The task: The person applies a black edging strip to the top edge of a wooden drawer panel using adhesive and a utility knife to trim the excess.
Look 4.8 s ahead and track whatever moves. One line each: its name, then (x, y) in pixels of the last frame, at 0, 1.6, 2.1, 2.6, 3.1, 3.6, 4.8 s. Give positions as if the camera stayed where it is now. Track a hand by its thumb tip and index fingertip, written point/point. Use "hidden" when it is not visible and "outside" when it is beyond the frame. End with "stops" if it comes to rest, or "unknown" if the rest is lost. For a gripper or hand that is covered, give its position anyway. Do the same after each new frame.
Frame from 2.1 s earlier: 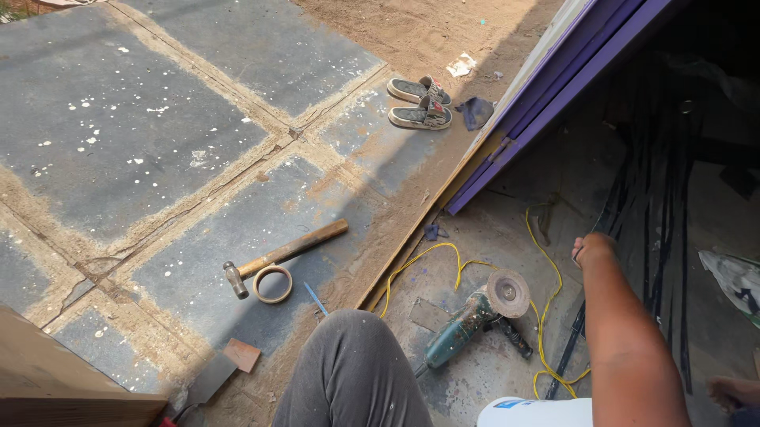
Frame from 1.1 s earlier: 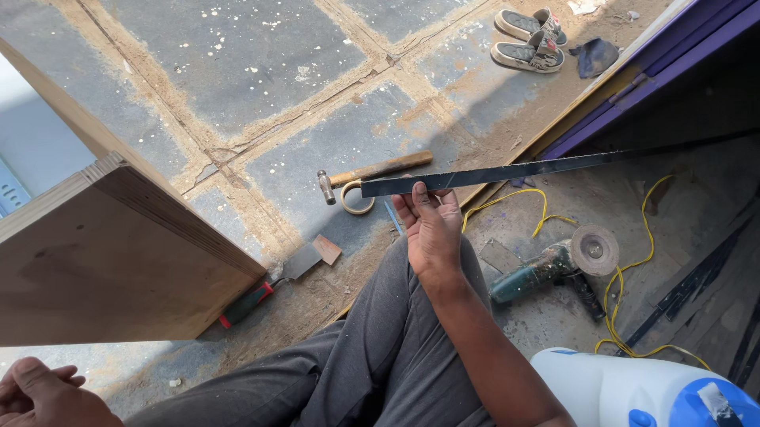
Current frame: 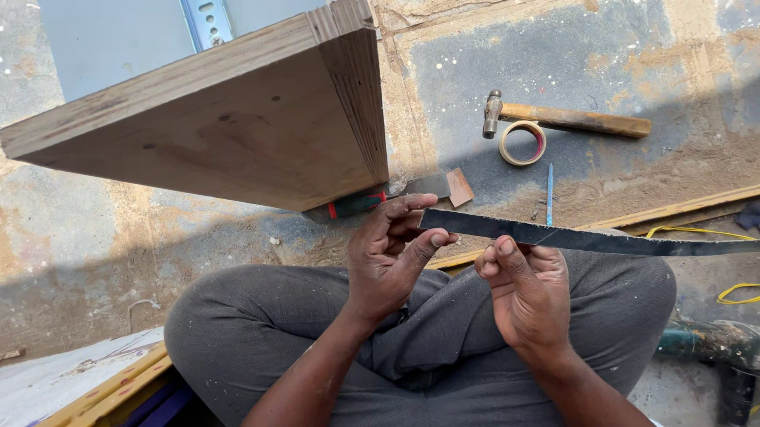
long black edging strip: (594, 242) hidden (663, 258) (607, 281) (380, 281) (246, 265) (215, 234)
right hand: (510, 245)/(501, 246) (492, 318)/(493, 294) (470, 281)/(493, 225) (475, 269)/(473, 241) (411, 303)/(399, 236) (425, 284)/(413, 239) (478, 240)/(469, 199)

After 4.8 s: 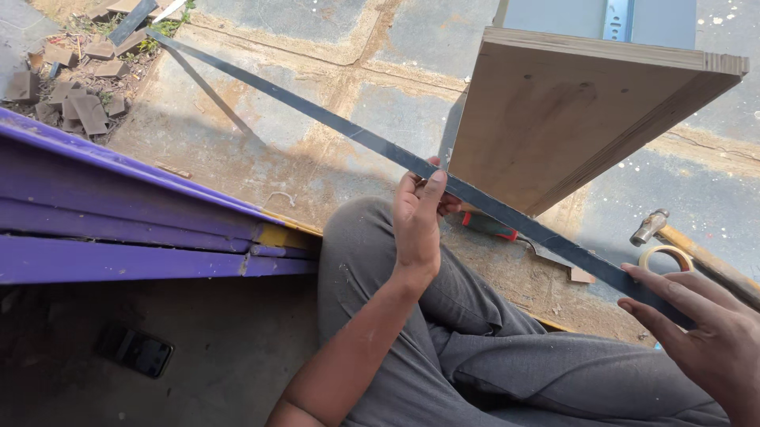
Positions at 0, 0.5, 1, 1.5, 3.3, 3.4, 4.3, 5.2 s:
long black edging strip: (433, 176) (410, 154) (397, 167) (415, 152) (610, 50) (547, 37) (344, 31) (346, 2)
left hand: (435, 174)/(436, 161) (356, 112)/(342, 104) (466, 200)/(456, 193) (380, 145)/(367, 131) unknown
right hand: (628, 308)/(637, 272) (603, 299)/(610, 265) (564, 273)/(575, 243) (668, 301)/(695, 264) (741, 78)/(738, 66) (752, 71)/(753, 58) outside (736, 59)/outside

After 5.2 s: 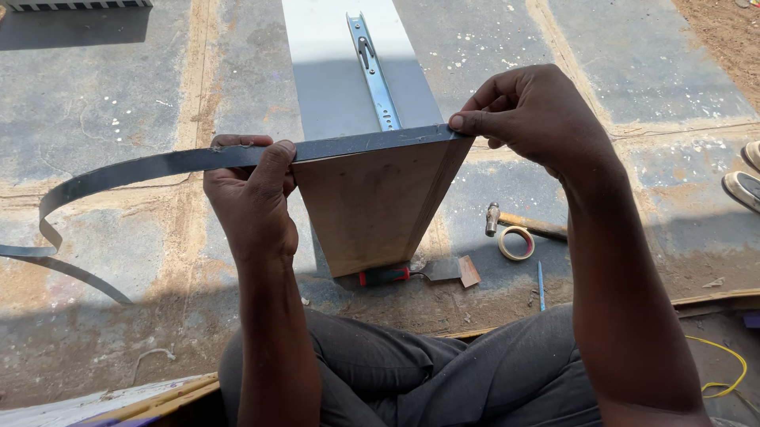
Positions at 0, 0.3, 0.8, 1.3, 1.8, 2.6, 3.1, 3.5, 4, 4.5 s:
long black edging strip: (131, 171) (127, 169) (135, 177) (153, 179) (121, 195) (99, 204) (150, 245) (122, 264) (134, 282) (107, 280)
left hand: (287, 145)/(266, 146) (289, 143)/(271, 145) (287, 145)/(274, 146) (285, 144)/(282, 142) (286, 146)/(287, 144) (286, 145)/(289, 146) (269, 148)/(293, 173) (278, 173)/(262, 157) (286, 168)/(275, 160) (293, 172)/(283, 161)
right hand: (455, 124)/(471, 123) (459, 120)/(470, 114) (461, 117)/(469, 118) (458, 119)/(461, 123) (461, 119)/(464, 127) (350, 161)/(313, 153) (324, 168)/(303, 153) (323, 170)/(301, 155) (330, 167)/(310, 153) (337, 165)/(309, 150)

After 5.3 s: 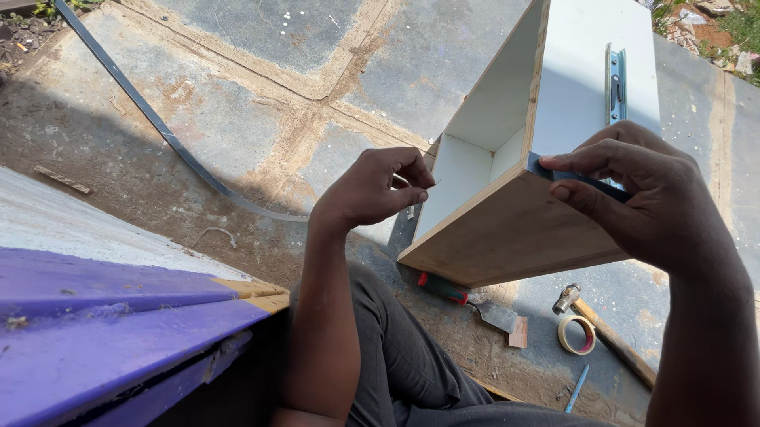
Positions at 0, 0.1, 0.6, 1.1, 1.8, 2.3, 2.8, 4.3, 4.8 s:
short black edging piece: (600, 186) (600, 186) (614, 193) (627, 201) (617, 204) (613, 206) (624, 205) (650, 278) (647, 277)
left hand: (428, 194)/(427, 177) (450, 209)/(449, 179) (526, 184)/(532, 149) (530, 185)/(530, 157) (524, 185)/(523, 163) (521, 186)/(523, 169) (533, 188)/(534, 161) (526, 229)/(531, 182) (522, 232)/(532, 187)
right hand: (558, 194)/(553, 166) (558, 195)/(553, 166) (557, 190)/(563, 171) (554, 195)/(562, 174) (715, 257)/(710, 231) (695, 248)/(702, 233) (711, 252)/(724, 240) outside outside

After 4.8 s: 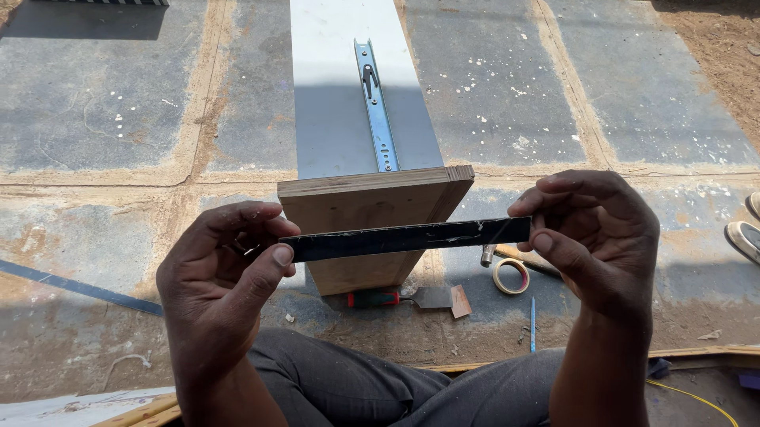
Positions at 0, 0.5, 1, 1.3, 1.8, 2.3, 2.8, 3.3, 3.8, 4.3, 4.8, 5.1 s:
short black edging piece: (401, 238) (434, 268) (465, 286) (489, 345) (403, 339) (391, 320) (389, 315) (392, 318) (401, 323) (406, 326) (418, 336) (414, 331)
chisel with red and green handle: (399, 298) (399, 298) (399, 298) (399, 298) (412, 299) (420, 301) (465, 374) outside outside outside (465, 426) outside
left hand: (282, 251)/(269, 210) (359, 303)/(366, 259) (460, 289)/(453, 296) (483, 317)/(484, 339) (391, 316)/(408, 330) (376, 297)/(392, 310) (373, 297)/(394, 306) (381, 299)/(391, 313) (396, 307)/(399, 319) (399, 309)/(402, 322) (410, 318)/(412, 331) (409, 314)/(411, 329)
right hand: (543, 234)/(547, 192) (525, 224)/(537, 186) (536, 212)/(518, 214) (439, 300)/(417, 299) (387, 294)/(391, 311) (413, 282)/(405, 296) (468, 426)/(477, 377) outside outside outside outside/(475, 420) outside

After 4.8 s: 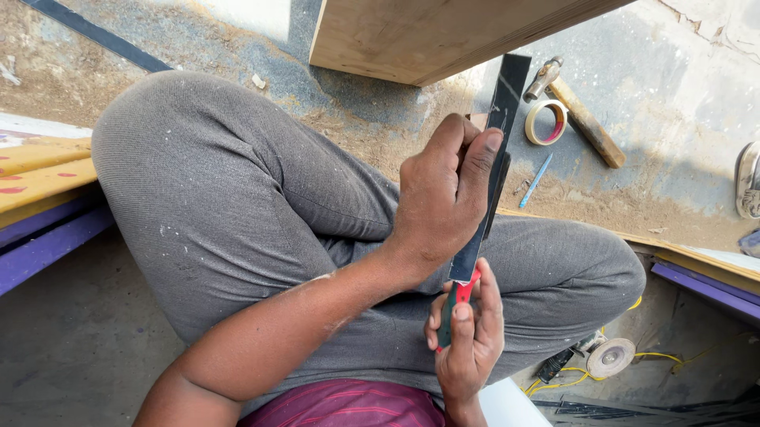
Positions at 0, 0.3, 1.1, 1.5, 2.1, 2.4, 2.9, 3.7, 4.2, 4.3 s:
short black edging piece: (490, 168) (482, 157) (513, 224) (506, 215) (507, 216) (508, 223) (509, 231) (511, 232) (511, 222) (519, 232)
chisel with red and green handle: (473, 270) (460, 285) (516, 260) (513, 252) (522, 259) (532, 255) (546, 251) (554, 261) (508, 278) (519, 274)
left hand: (495, 138)/(479, 158) (490, 130)/(475, 153) (522, 177)/(505, 192) (516, 180)/(497, 190) (521, 177)/(500, 195) (519, 184)/(500, 198) (526, 192)/(503, 206) (524, 207)/(512, 211) (524, 195)/(522, 128) (536, 204)/(538, 134)
right hand: (463, 308)/(481, 265) (455, 326)/(473, 283) (480, 304)/(499, 264) (478, 301)/(497, 262) (476, 295)/(494, 256) (478, 297)/(498, 259) (485, 291)/(500, 252) (491, 302)/(508, 262) (464, 313)/(480, 277) (473, 309)/(490, 273)

